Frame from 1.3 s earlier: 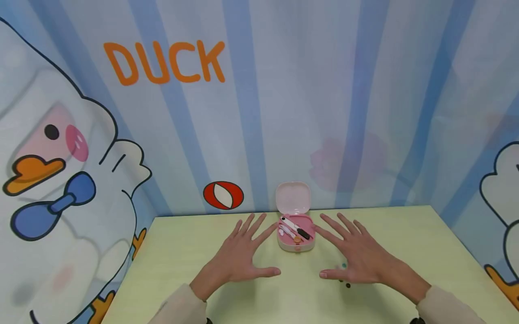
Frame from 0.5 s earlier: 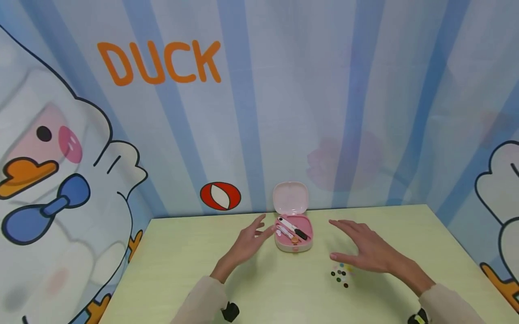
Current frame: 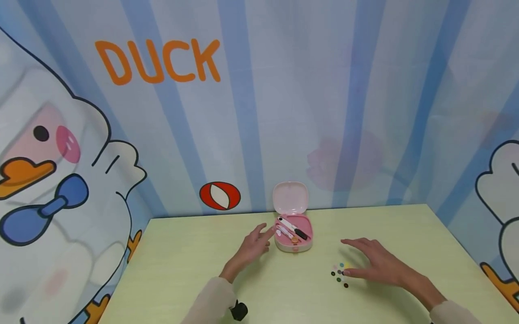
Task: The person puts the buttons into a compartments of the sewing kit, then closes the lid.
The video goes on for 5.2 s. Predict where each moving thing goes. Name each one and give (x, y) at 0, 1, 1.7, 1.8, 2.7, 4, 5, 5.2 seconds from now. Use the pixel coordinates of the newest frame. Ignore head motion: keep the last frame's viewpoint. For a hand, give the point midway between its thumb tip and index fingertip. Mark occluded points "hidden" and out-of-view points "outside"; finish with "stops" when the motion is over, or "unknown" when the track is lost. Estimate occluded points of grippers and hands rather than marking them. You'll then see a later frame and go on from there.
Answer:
small orange button: hidden (351, 270) (350, 269) (350, 269) (351, 270) (354, 266) (313, 232) (311, 231)
right hand: (336, 248) (343, 262) (340, 260) (341, 260) (342, 263) (345, 257) (309, 227) (307, 225)

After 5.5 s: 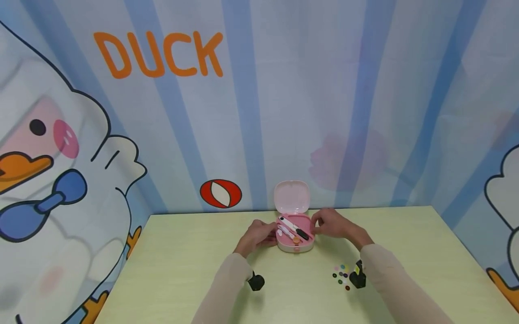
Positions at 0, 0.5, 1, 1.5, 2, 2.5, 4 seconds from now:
small yellow button: (348, 267) (348, 267) (348, 267) (348, 267) (348, 267) (347, 267) (339, 256)
right hand: (306, 225) (305, 225) (316, 224) (339, 248) (341, 257) (337, 258) (331, 249)

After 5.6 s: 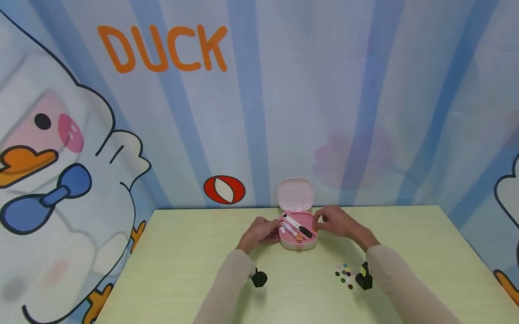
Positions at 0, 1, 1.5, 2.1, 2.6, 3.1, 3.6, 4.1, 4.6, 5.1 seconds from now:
small light blue button: (345, 265) (345, 265) (345, 265) (345, 265) (345, 265) (346, 266) (344, 265) (343, 267) (336, 253) (323, 235)
right hand: (309, 222) (307, 221) (310, 217) (324, 235) (335, 255) (339, 259) (335, 260) (334, 260) (329, 246) (317, 230)

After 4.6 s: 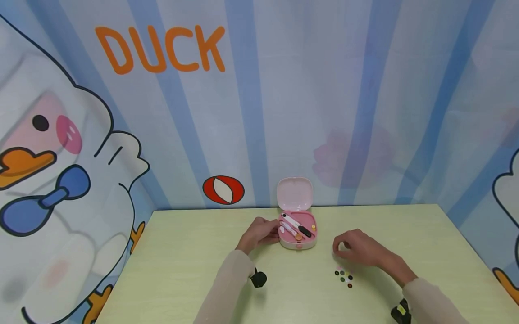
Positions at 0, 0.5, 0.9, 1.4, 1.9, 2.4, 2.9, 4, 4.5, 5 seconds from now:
small light blue button: (336, 252) (322, 234) (316, 227) (312, 225) stops
right hand: (328, 246) (316, 230) (310, 223) (305, 221) (304, 220) (302, 219) (307, 216) (336, 261) (342, 267) (344, 267)

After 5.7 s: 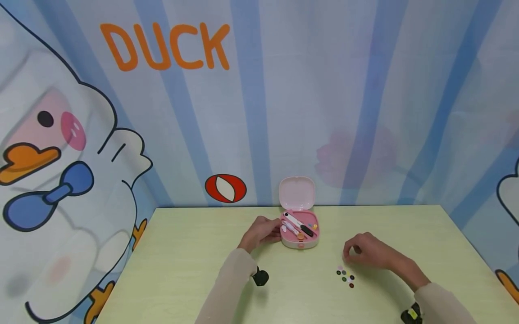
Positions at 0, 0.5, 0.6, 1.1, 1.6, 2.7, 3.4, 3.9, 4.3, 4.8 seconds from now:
small pink button: (345, 258) (332, 235) (330, 232) (322, 223) (314, 221) (313, 219) hidden hidden hidden hidden
right hand: (338, 250) (325, 230) (323, 227) (315, 219) (308, 218) (307, 212) (320, 231) (336, 257) (341, 266) (343, 271)

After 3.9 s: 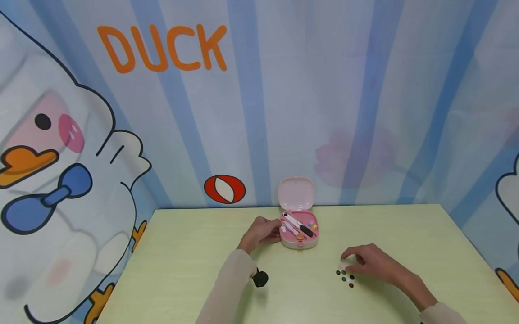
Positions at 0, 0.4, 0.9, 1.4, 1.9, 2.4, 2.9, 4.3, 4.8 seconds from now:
small dark navy button: (352, 277) (352, 277) (352, 278) (354, 279) (356, 279) (351, 271) (341, 252) (316, 221) (314, 221)
right hand: (335, 257) (341, 266) (343, 271) (345, 272) (347, 272) (342, 263) (334, 245) (309, 217) (307, 216)

